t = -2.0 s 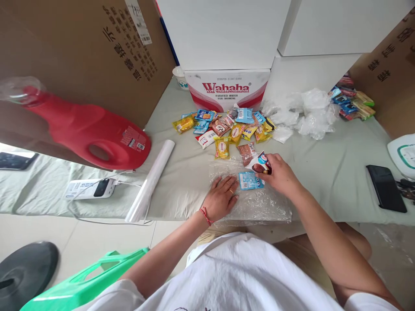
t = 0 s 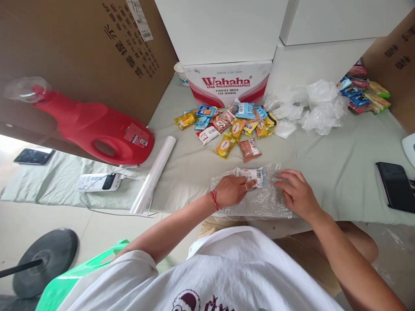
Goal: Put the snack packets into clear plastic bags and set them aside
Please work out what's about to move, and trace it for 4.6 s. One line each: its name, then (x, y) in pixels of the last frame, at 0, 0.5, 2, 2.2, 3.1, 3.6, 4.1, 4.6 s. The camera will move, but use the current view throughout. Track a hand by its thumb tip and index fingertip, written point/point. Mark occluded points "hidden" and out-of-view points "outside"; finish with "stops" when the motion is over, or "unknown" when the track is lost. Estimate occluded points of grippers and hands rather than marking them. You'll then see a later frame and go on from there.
white and brown snack packet: (253, 178) (253, 178) (253, 179) (254, 179) (242, 178) (236, 178) (246, 175) (251, 174)
light blue snack packet: (259, 177) (259, 178) (260, 180) (260, 179) (249, 176) (242, 174) (251, 173) (253, 174)
clear plastic wrap sheet: (254, 191) (252, 189) (252, 179) (253, 179) (238, 177) (236, 180) (246, 174) (249, 175)
left hand: (247, 190)/(256, 182) (250, 180)/(253, 186) (248, 185)/(255, 177) (248, 184)/(255, 176) (239, 182)/(247, 179) (224, 180)/(219, 181) (248, 178)/(248, 172) (256, 187)/(248, 166)
right hand: (282, 191)/(271, 189) (263, 197)/(256, 196) (271, 157)/(269, 160) (269, 169)/(271, 163) (244, 172)/(242, 177) (243, 182)/(236, 179) (243, 196)/(232, 192) (258, 174)/(252, 171)

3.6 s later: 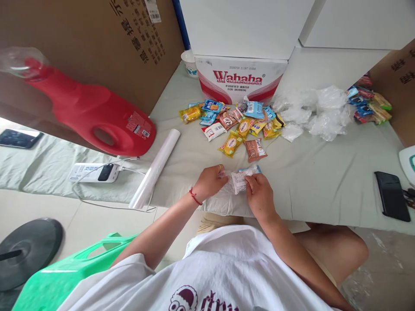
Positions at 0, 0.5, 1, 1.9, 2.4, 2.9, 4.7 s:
white and brown snack packet: (244, 178) (255, 176) (260, 175) (375, 124) (383, 92) hidden hidden
light blue snack packet: (250, 174) (260, 174) (262, 175) (377, 124) (383, 92) hidden hidden
clear plastic wrap sheet: (241, 179) (252, 174) (255, 175) (374, 126) (382, 98) stops
pink plastic plate: hidden hidden hidden (190, 80) (190, 80) (178, 76) (290, 58)
left hand: (229, 179)/(225, 180) (254, 179)/(253, 172) (261, 188)/(254, 166) (238, 179)/(238, 179) (216, 170)/(216, 168) (193, 92)/(191, 88) (234, 99)/(235, 111)
right hand: (249, 182)/(241, 178) (249, 196)/(238, 191) (266, 175)/(259, 171) (384, 125)/(379, 131) (358, 112)/(350, 119) (314, 183)/(312, 179) (329, 173)/(326, 165)

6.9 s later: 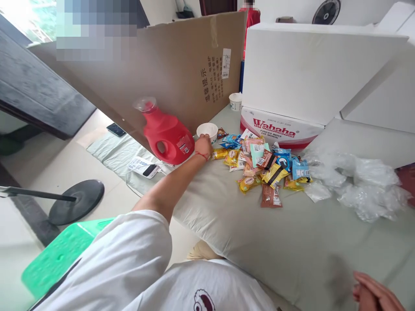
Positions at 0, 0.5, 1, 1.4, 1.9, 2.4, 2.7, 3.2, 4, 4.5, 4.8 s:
white paper bowl: (207, 133) (278, 128) (268, 118) (244, 186) (385, 241) outside outside stops
clear plastic wrap sheet: hidden hidden hidden hidden hidden hidden hidden (280, 186) (293, 282) (287, 230) (277, 236)
small dark brown snack packet: (222, 133) (222, 133) (222, 133) (222, 133) (222, 133) (222, 133) (222, 133) (222, 133) (232, 135) (235, 145) (237, 153)
yellow snack packet: (248, 182) (248, 182) (248, 182) (248, 182) (248, 182) (248, 182) (248, 182) (248, 182) (248, 182) (222, 195) (224, 188)
left hand: (211, 139)/(211, 139) (262, 135)/(257, 135) (260, 134)/(256, 132) (277, 182)/(275, 196) (289, 231)/(292, 242) (238, 217)/(235, 217) (247, 169)/(247, 169) (268, 186)/(272, 187) (240, 134)/(238, 133) (242, 163)/(240, 153) (277, 250)/(275, 235)

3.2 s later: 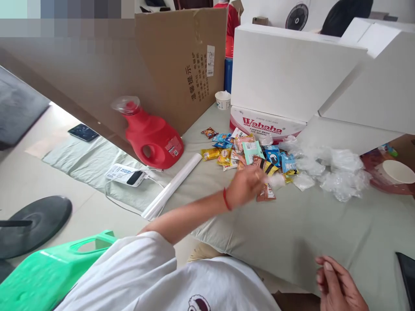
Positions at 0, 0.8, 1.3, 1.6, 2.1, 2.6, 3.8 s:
clear plastic wrap sheet: (276, 181) (291, 264) (284, 219) (277, 226) (278, 226) (276, 235) (281, 229)
small dark brown snack packet: (209, 133) (223, 134) (228, 144) (232, 152) stops
yellow snack packet: (243, 180) (243, 180) (218, 195) (219, 187) stops
left hand: (266, 181)/(268, 182) (231, 133)/(229, 132) (238, 161)/(235, 152) (278, 239)/(274, 225) (272, 214)/(264, 215) (271, 213)/(262, 212) (249, 194)/(246, 199)
right hand: (327, 263)/(322, 252) (305, 265)/(301, 261) (294, 227)/(298, 223) (286, 225)/(286, 221) (290, 231)/(286, 231) (288, 236)/(286, 227) (320, 245)/(318, 238)

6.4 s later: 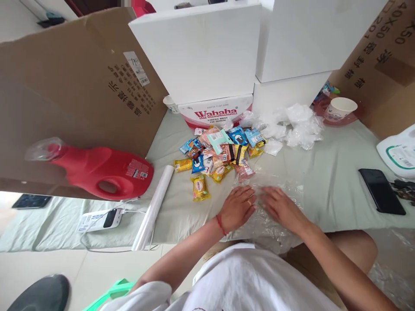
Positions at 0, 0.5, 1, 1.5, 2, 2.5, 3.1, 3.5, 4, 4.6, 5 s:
mint green snack packet: (219, 140) (219, 140) (236, 129) (264, 192) (262, 202) (262, 202) (262, 202) (267, 200) (270, 202) stops
brown and black snack packet: (228, 153) (228, 153) (228, 153) (228, 153) (231, 157) (258, 181) (262, 212) (271, 208) (271, 208) (276, 205) (271, 201)
left hand: (254, 206)/(258, 199) (252, 201)/(254, 187) (249, 203)/(250, 188) (247, 200)/(249, 187) (246, 200)/(248, 187) (246, 199)/(248, 187) (254, 219)/(255, 203) (262, 213)/(267, 201) (264, 208)/(273, 198) (267, 214)/(278, 204) (262, 209)/(266, 196)
right hand: (267, 203)/(260, 197) (233, 151)/(237, 151) (235, 129)/(236, 128) (271, 202)/(263, 195) (247, 160)/(234, 153) (261, 191)/(256, 170) (266, 177)/(267, 168) (264, 175)/(262, 176) (262, 177)/(261, 175) (262, 177)/(262, 173) (267, 173)/(265, 174)

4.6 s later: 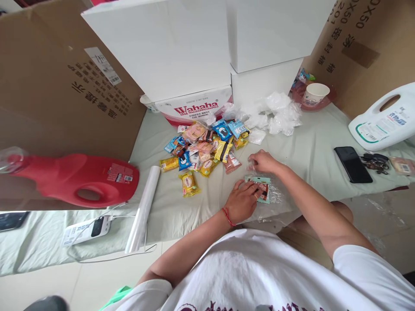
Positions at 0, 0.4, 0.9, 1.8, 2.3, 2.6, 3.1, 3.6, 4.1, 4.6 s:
mint green snack packet: (260, 188) (258, 189) (257, 188) (255, 185) (253, 185) stops
brown and black snack packet: (261, 190) (257, 187) (255, 187) stops
left hand: (255, 199)/(264, 189) (250, 196)/(253, 183) (235, 191)/(232, 179) (237, 181)/(243, 156) (208, 201)/(217, 203) (233, 211)/(244, 199) (233, 226)/(238, 225) (248, 201)/(244, 197) (220, 208)/(218, 212) (253, 193)/(237, 173)
right hand: (248, 167)/(248, 163) (251, 162)/(250, 164) (250, 195)/(246, 194) (245, 193)/(248, 197) (243, 194)/(252, 198) (244, 195)/(250, 199) (255, 195)/(244, 190) (253, 194)/(249, 197) (251, 193)/(240, 189) (245, 196)/(239, 196)

